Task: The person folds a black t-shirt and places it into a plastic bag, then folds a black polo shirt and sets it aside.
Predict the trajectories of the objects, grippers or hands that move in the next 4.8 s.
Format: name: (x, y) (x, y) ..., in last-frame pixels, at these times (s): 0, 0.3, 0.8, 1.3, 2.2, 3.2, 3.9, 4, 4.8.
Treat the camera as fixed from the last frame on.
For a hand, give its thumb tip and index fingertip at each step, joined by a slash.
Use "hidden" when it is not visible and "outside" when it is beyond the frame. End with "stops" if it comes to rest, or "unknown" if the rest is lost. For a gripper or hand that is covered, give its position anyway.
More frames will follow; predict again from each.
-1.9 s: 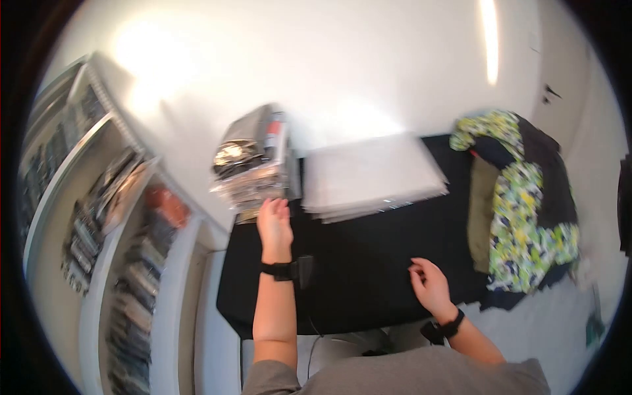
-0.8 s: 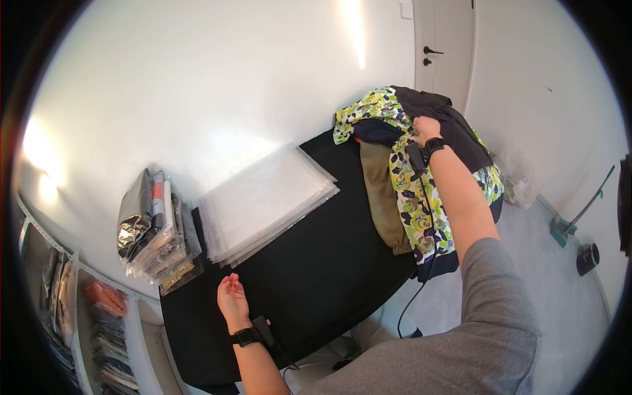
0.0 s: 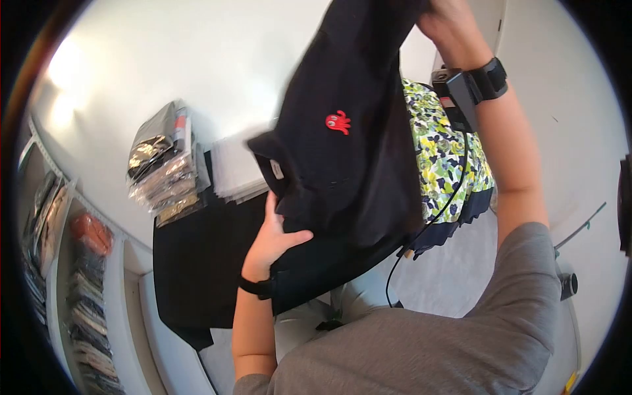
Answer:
black polo shirt with red octopus logo: (355, 148) (283, 168) (191, 217) (238, 190) (280, 236) (293, 235) (292, 225) (292, 221) (295, 230)
left hand: (308, 230)/(278, 183) (227, 226)/(210, 200) (47, 241)/(49, 224) (261, 246)/(263, 234) (209, 298)/(189, 288) (209, 211)/(206, 204) (214, 203)/(211, 198) (210, 199)/(206, 196) (207, 205)/(206, 205)
right hand: outside outside (271, 6)/(261, 7) (264, 65)/(246, 67) (353, 208)/(360, 201) (322, 145)/(329, 146) (313, 121)/(310, 120) (315, 115)/(313, 112) (340, 166)/(348, 165)

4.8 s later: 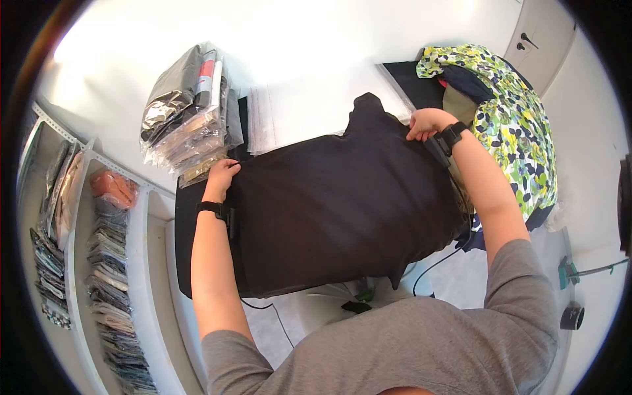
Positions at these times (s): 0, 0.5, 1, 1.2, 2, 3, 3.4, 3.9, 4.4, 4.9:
black polo shirt with red octopus logo: (341, 202) (346, 210) (344, 215) (350, 216) (360, 234) (357, 242) (355, 225) (350, 216) (365, 207) (380, 213)
left hand: (239, 166)/(238, 164) (222, 206)/(219, 199) (251, 293)/(252, 286) (272, 294)/(270, 283) (273, 312)/(276, 307) (261, 318)/(264, 311) (220, 297)/(237, 289) (259, 268)/(249, 248) (419, 245)/(428, 220) (395, 171)/(392, 171)
right hand: (406, 137)/(415, 136) (453, 163)/(454, 157) (453, 232)/(449, 236) (466, 227)/(459, 235) (475, 207)/(479, 212) (453, 286)/(444, 272) (469, 229)/(455, 227) (446, 224)/(438, 215) (476, 223)/(472, 219) (483, 221)/(472, 224)

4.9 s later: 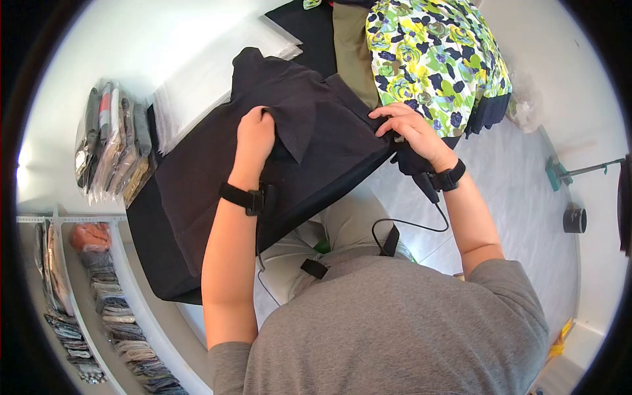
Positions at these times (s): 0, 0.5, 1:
left hand: (267, 111)/(270, 111) (293, 121)/(276, 134) (259, 91)/(250, 93)
right hand: (395, 127)/(385, 135) (381, 136)/(384, 135) (381, 134)/(383, 134)

